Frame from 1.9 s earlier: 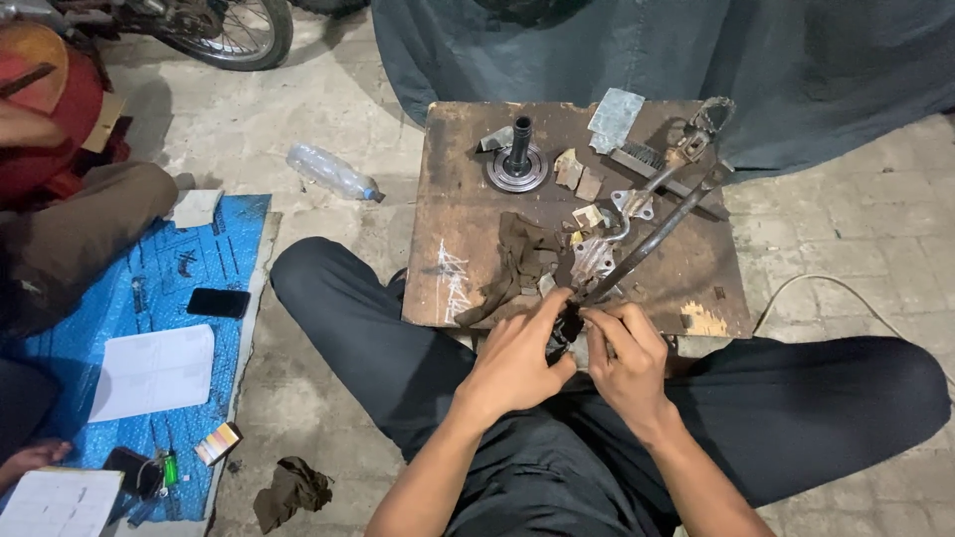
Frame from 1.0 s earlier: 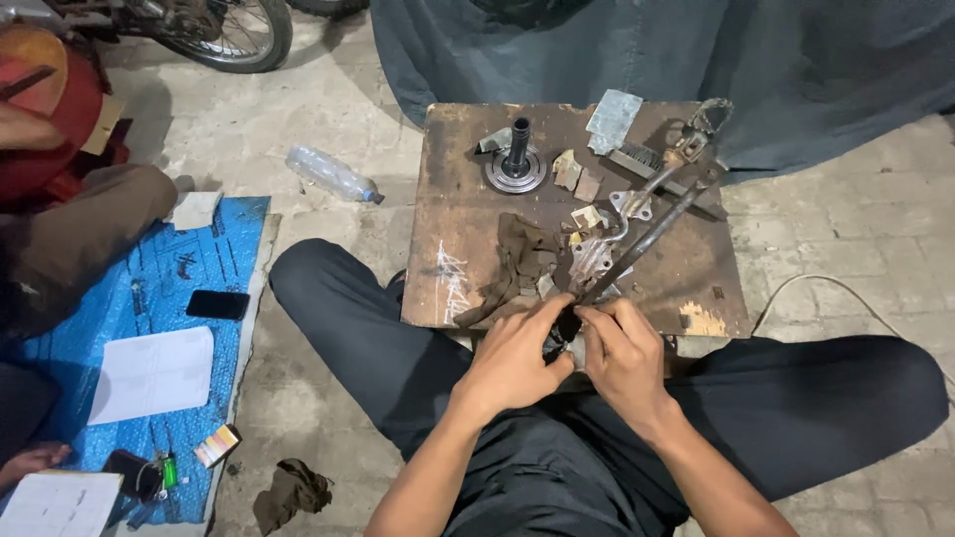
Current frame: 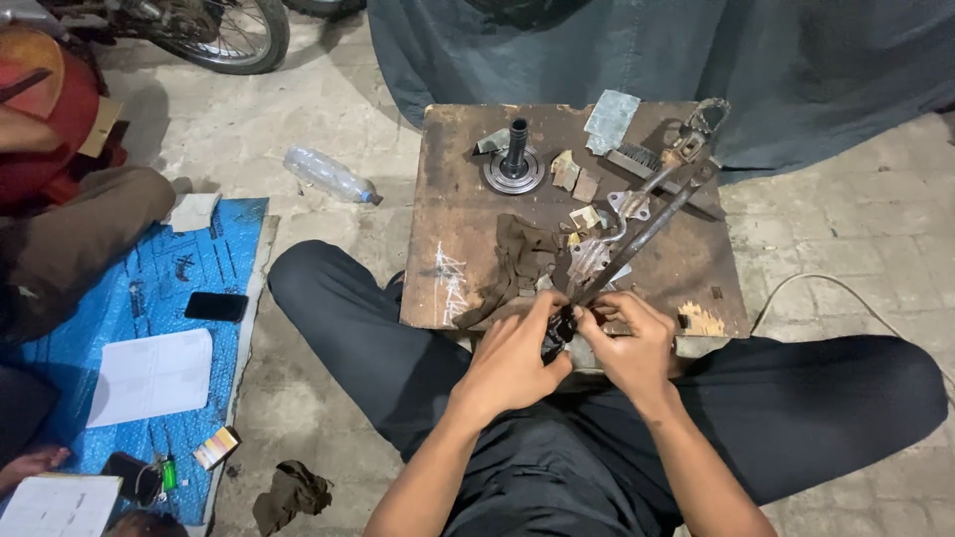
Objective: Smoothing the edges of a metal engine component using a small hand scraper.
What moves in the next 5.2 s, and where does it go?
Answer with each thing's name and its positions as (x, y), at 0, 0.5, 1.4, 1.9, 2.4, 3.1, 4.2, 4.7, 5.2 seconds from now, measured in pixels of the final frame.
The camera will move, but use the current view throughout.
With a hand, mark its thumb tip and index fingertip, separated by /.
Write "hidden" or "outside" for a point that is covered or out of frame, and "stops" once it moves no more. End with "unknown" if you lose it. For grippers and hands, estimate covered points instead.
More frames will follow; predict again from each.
right hand: (584, 308)/(589, 305) (581, 306)/(585, 307) (575, 309)/(588, 308) (580, 308)/(586, 306) (580, 307)/(588, 305) (591, 310)/(591, 309) (590, 310)/(585, 319) (593, 309)/(588, 320) (591, 310)/(590, 326)

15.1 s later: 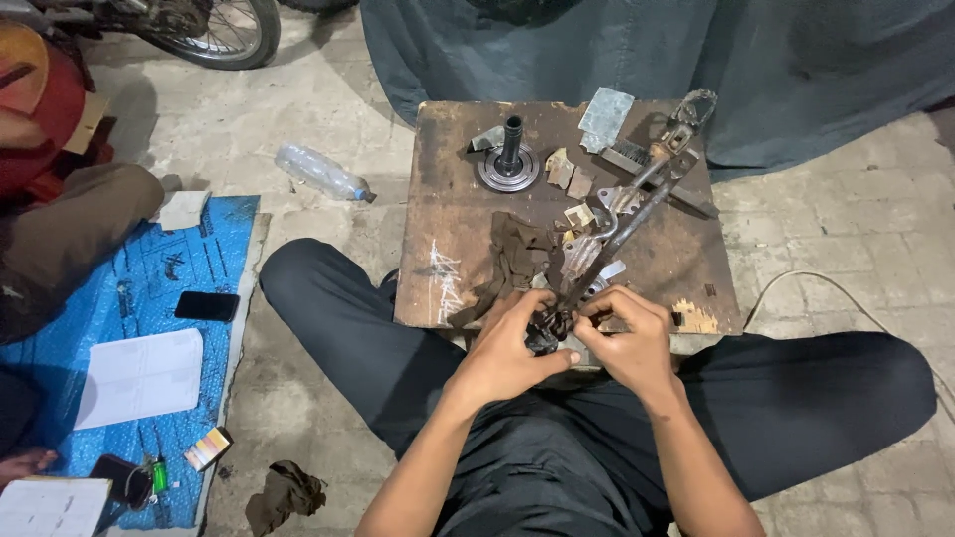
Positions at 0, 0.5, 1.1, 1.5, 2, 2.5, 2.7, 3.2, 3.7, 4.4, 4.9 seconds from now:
metal footrest bar with brackets and side stand: (618, 233) (620, 232) (626, 226) (634, 215) (624, 213) (623, 212) (617, 214) (623, 218) (621, 218) (615, 215) (614, 215)
small hand scraper: (575, 315) (577, 314) (577, 310) (576, 305) (578, 302) (578, 303) (576, 299) (580, 302) (575, 303) (623, 269) (622, 267)
left hand: (574, 354)/(551, 296) (570, 359)/(557, 296) (571, 349)/(556, 296) (571, 349)/(566, 297) (566, 342)/(566, 293) stops
right hand: (582, 314)/(584, 322) (587, 311)/(584, 320) (584, 307)/(578, 314) (586, 303)/(579, 308) (586, 300)/(579, 306) (585, 304)/(580, 306) (582, 296)/(580, 303) (587, 294)/(585, 306) (585, 299)/(580, 304) (631, 278)/(634, 275) (614, 250)/(614, 241)

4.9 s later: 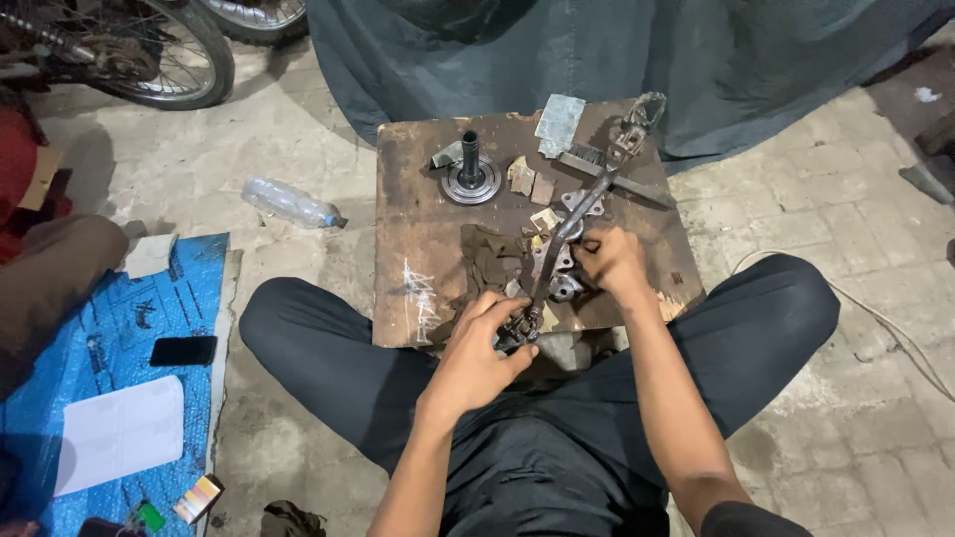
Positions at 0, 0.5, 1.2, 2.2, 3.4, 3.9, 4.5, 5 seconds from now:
small hand scraper: (589, 272) (588, 270) (543, 311) (550, 304) (543, 304) (543, 305) (543, 303) (565, 289)
right hand: (581, 255)/(580, 246) (587, 272)/(596, 264) (549, 314)/(545, 312) (548, 307)/(559, 295) (547, 297)/(552, 307) (545, 297)/(554, 310) (548, 296)/(556, 308) (571, 281)/(584, 292)

